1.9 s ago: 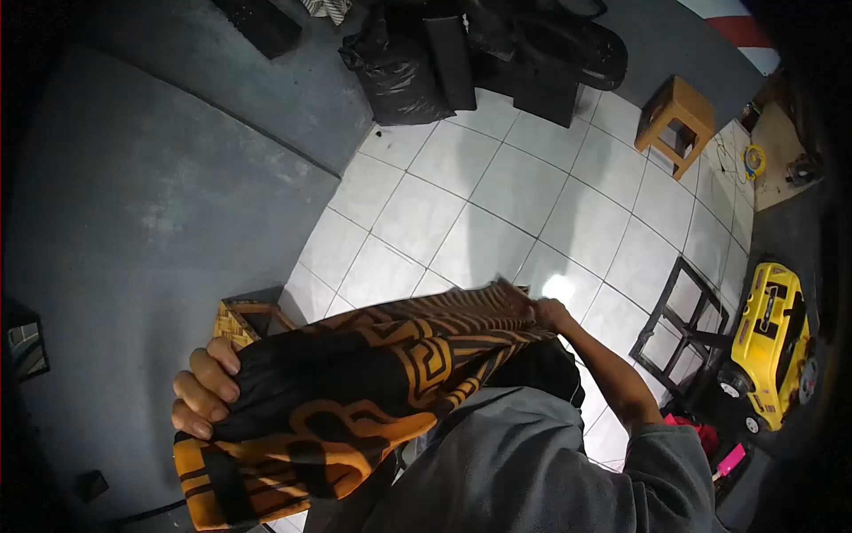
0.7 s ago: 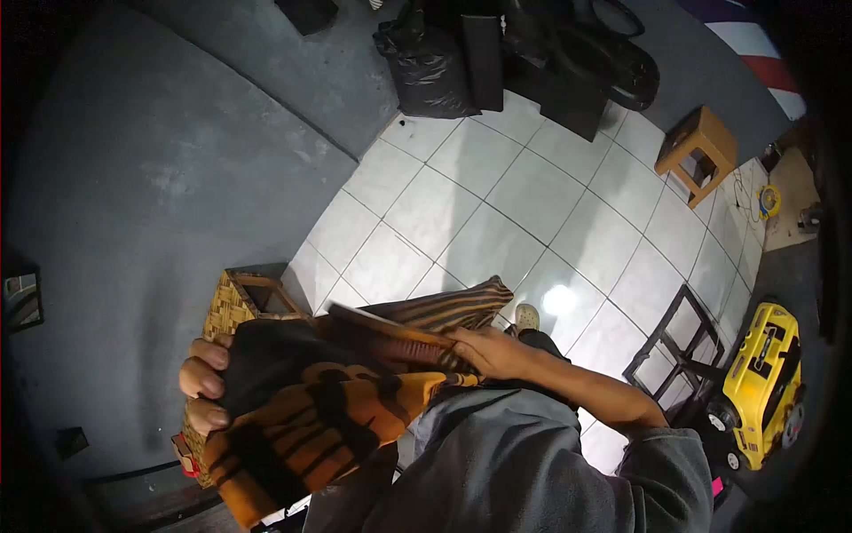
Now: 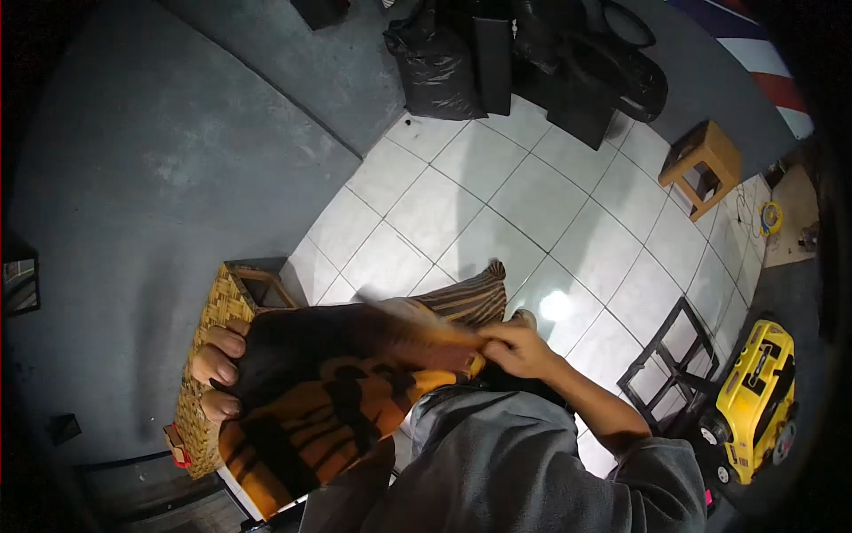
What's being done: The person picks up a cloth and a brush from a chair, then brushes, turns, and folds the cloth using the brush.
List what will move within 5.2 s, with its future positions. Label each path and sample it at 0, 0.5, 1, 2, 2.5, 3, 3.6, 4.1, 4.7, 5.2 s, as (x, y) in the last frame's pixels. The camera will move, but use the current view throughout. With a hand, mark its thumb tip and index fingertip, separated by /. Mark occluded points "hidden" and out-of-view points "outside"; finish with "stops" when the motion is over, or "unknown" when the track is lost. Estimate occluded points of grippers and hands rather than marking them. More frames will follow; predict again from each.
black and orange patterned cloth: (339, 386) (327, 386) (342, 408) (322, 376) (374, 323) (378, 320) (367, 328) (415, 310) (426, 305) (353, 346)
wooden brush with reddish bristles: (429, 336) (508, 300) (427, 333) (408, 337) (393, 340) (498, 272) (532, 326) (428, 293) (495, 234) (526, 313)
left hand: (218, 418)/(233, 415) (190, 417)/(202, 414) (162, 428)/(189, 435) (182, 404)/(159, 363) (289, 284)/(280, 294) (261, 286)/(284, 283) (200, 291)/(234, 274) (339, 228)/(358, 245) (349, 232)/(348, 253) (197, 334)/(207, 299)
right hand: (487, 334)/(479, 334) (527, 315)/(531, 320) (471, 337)/(476, 334) (533, 341)/(541, 336) (455, 362)/(452, 364) (527, 305)/(527, 315) (541, 342)/(552, 343) (466, 335)/(467, 326) (515, 297)/(508, 303) (534, 331)/(539, 327)

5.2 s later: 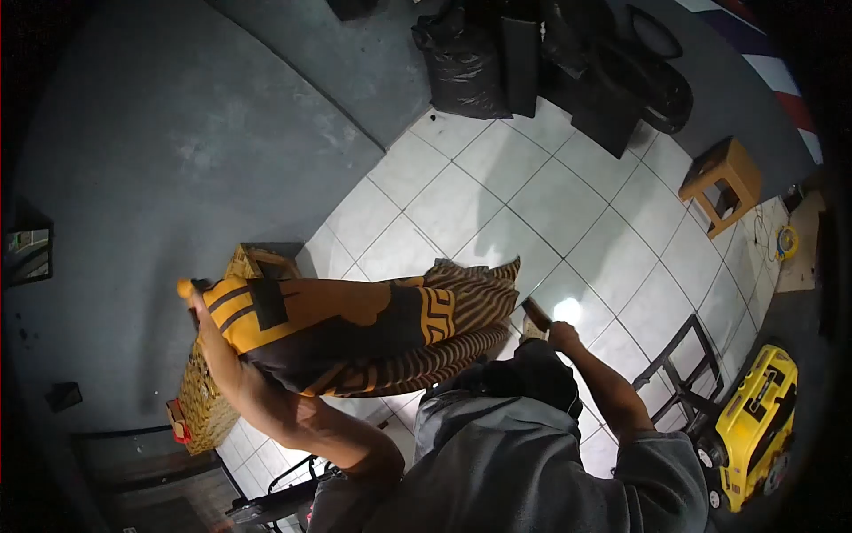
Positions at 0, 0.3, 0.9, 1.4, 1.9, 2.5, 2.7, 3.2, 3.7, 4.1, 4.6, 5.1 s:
black and orange patterned cloth: (359, 330) (409, 299) (403, 306) (412, 278) (419, 273) (338, 313) (372, 284) (269, 277) (330, 258) (288, 266) (339, 302) (366, 238)
wooden brush with reddish bristles: (537, 316) (477, 228) (531, 278) (455, 276) (482, 313) (526, 324) (483, 340) (450, 320) (404, 292) (520, 320) (444, 228) (456, 305)
left hand: (208, 307)/(221, 275) (326, 263)/(341, 239) (284, 275)/(270, 242) (287, 263)/(290, 248) (340, 255)/(345, 245) (164, 275)/(169, 249) (278, 199)/(295, 190) (105, 226)/(108, 204) (214, 140)/(255, 130) (205, 198)/(168, 140) (269, 168)/(292, 81) (327, 122)/(314, 115)
right hand: (543, 335)/(548, 331) (490, 310)/(487, 303) (533, 307)/(538, 304) (498, 319)/(501, 305) (526, 324)/(532, 311) (547, 310)/(550, 310) (531, 319)/(531, 291) (523, 304)/(524, 295) (481, 268)/(482, 241) (550, 306)/(553, 298) (493, 252)/(496, 236) (508, 298)/(514, 277)

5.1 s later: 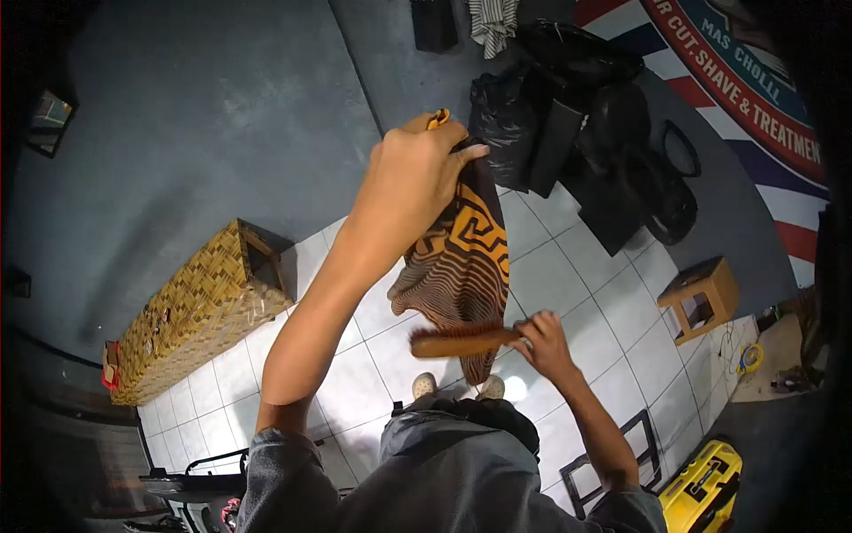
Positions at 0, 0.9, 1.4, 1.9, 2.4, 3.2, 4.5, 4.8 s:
black and orange patterned cloth: (459, 253) (470, 252) (455, 262) (459, 254) (457, 293) (474, 311) (491, 305) (495, 323)
wooden brush with reddish bristles: (465, 341) (449, 318) (477, 385) (486, 305) (533, 359) (673, 292) (644, 318) (515, 398)
left hand: (469, 148)/(457, 136) (480, 149)/(488, 152) (418, 126)/(436, 116) (412, 133)/(432, 117) (470, 175)/(479, 165) (355, 233)/(381, 202) (391, 249)/(398, 222) (388, 374)/(404, 363)
right hand: (511, 346)/(522, 329) (507, 328)/(525, 307) (508, 381)/(519, 379) (517, 337)/(521, 333) (531, 388)/(547, 396) (630, 341)/(630, 330) (631, 357)/(646, 332) (533, 431)/(538, 422)

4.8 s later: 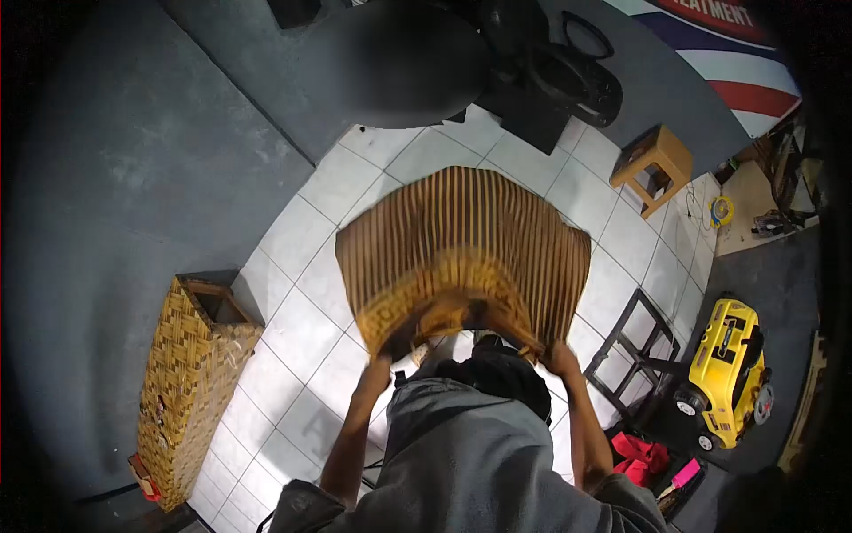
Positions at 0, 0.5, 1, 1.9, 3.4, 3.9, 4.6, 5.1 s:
black and orange patterned cloth: (462, 266) (436, 280) (460, 325) (488, 304) (563, 155) (533, 215) (536, 238) (518, 287)
wooden brush with reddish bristles: (513, 330) (606, 265) (538, 281) (532, 247) (482, 218) (537, 232) (531, 278) (502, 300)
left hand: (379, 363)/(390, 345) (322, 306)/(308, 255) (356, 341)/(368, 324) (450, 323)/(460, 315) (510, 150)/(524, 136) (506, 194)/(494, 196) (478, 241)/(467, 224) (351, 317)/(399, 292)
right hand: (545, 356)/(546, 345) (597, 273)/(611, 251) (564, 320)/(563, 315) (531, 295)/(521, 296) (513, 266)/(515, 258) (545, 268)/(531, 282) (552, 304)/(547, 312) (531, 323)/(530, 318)

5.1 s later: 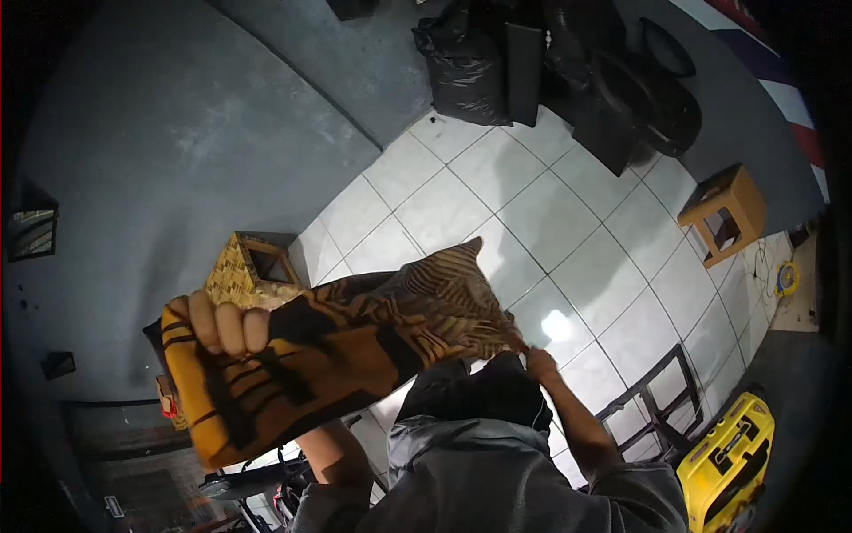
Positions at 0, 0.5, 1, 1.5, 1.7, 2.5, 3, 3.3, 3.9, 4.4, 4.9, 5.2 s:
black and orange patterned cloth: (339, 353) (387, 378) (409, 376) (400, 429) (378, 418) (408, 322) (380, 324) (389, 315) (415, 302) (356, 308) (401, 341) (402, 342)
wooden brush with reddish bristles: (503, 326) (408, 317) (521, 314) (505, 341) (520, 313) (482, 241) (418, 271) (453, 275) (473, 344) (432, 243) (475, 266) (489, 291)
left hand: (179, 344)/(200, 339) (379, 421)/(389, 405) (329, 453)/(339, 434) (223, 528)/(235, 509) (251, 461)/(258, 459) (402, 335)/(408, 330) (342, 309)/(352, 290) (318, 290)/(325, 269) (371, 357)/(383, 347) (333, 277)/(316, 266) (393, 363)/(407, 347) (388, 349)/(390, 342)
right hand: (525, 359)/(527, 353) (466, 351)/(462, 342) (531, 338)/(532, 342) (530, 337)/(538, 334) (535, 327)/(541, 324) (433, 329)/(444, 325) (442, 338)/(451, 329) (483, 323)/(489, 311) (479, 365)/(486, 349) (403, 342)/(407, 315) (446, 355)/(449, 330) (438, 357)/(467, 340)

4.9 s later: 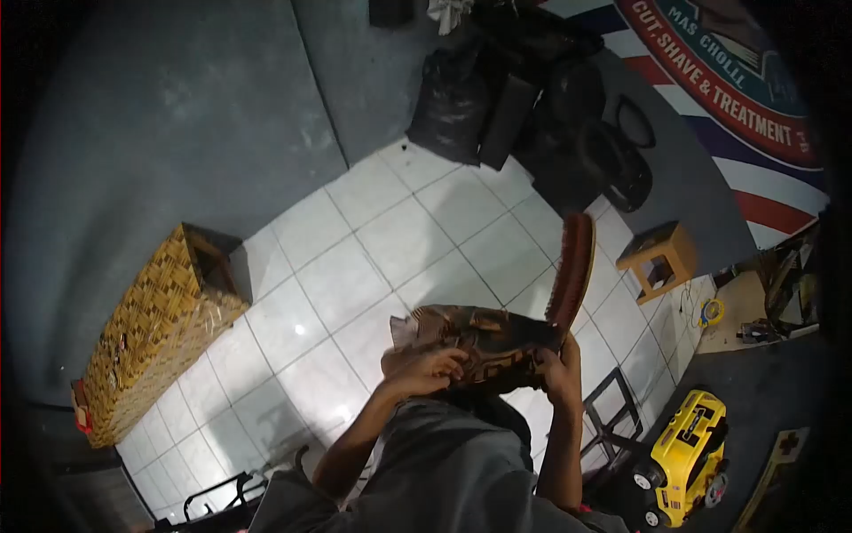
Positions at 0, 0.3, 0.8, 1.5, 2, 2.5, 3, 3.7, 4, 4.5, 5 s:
black and orange patterned cloth: (473, 349) (471, 350) (439, 346) (460, 330) (466, 352) (516, 351) (545, 347) (575, 343) (631, 305) (571, 337) (512, 362)
wooden brush with reddish bristles: (572, 274) (568, 298) (485, 310) (634, 275) (600, 379) (668, 274) (576, 257) (533, 334) (463, 328) (506, 297) hidden
left hand: (449, 375)/(464, 358) (449, 360)/(448, 353) (450, 380)/(440, 365) (332, 297)/(340, 266) (361, 398)/(374, 383) (444, 306)/(480, 280) (515, 339)/(541, 324) (519, 354)/(548, 330) (632, 304)/(620, 267) (540, 307)/(533, 293) (430, 120)/(345, 60)
right hand: (541, 352)/(540, 330) (520, 358)/(541, 341) (465, 378)/(481, 355) (628, 351)/(637, 322) (571, 406)/(574, 403) (619, 325)/(615, 309) (578, 320)/(578, 321) (541, 359)/(537, 366) (506, 366)/(498, 363) (528, 341)/(514, 351) (504, 381)/(508, 382)

